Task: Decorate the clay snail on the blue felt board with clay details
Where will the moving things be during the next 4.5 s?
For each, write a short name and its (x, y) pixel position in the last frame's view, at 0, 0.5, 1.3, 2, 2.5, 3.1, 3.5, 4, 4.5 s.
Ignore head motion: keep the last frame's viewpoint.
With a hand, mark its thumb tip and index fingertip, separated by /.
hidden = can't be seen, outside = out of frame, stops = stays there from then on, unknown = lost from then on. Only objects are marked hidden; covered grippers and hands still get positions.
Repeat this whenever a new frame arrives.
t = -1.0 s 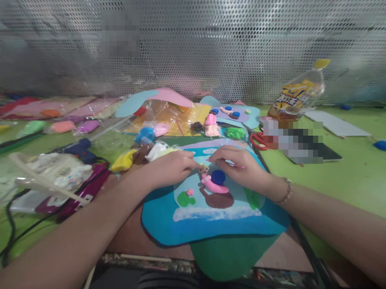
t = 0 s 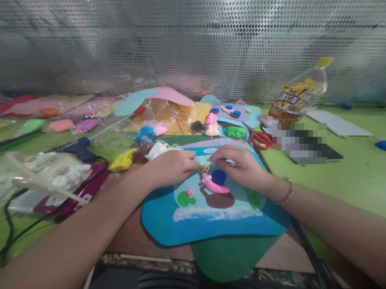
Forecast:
left hand: (193, 168)/(202, 171) (193, 168)/(202, 172) (190, 170)/(202, 173) (186, 168)/(202, 171) (189, 168)/(206, 168) (190, 166)/(207, 166) (190, 167)/(207, 169) (190, 164)/(204, 165) (192, 171)/(193, 175)
right hand: (220, 160)/(211, 164) (220, 160)/(211, 164) (220, 161)/(211, 164) (219, 162)/(210, 166) (221, 161)/(211, 165) (221, 160)/(211, 163) (221, 160)/(212, 162) (222, 159)/(212, 162) (224, 156)/(214, 156)

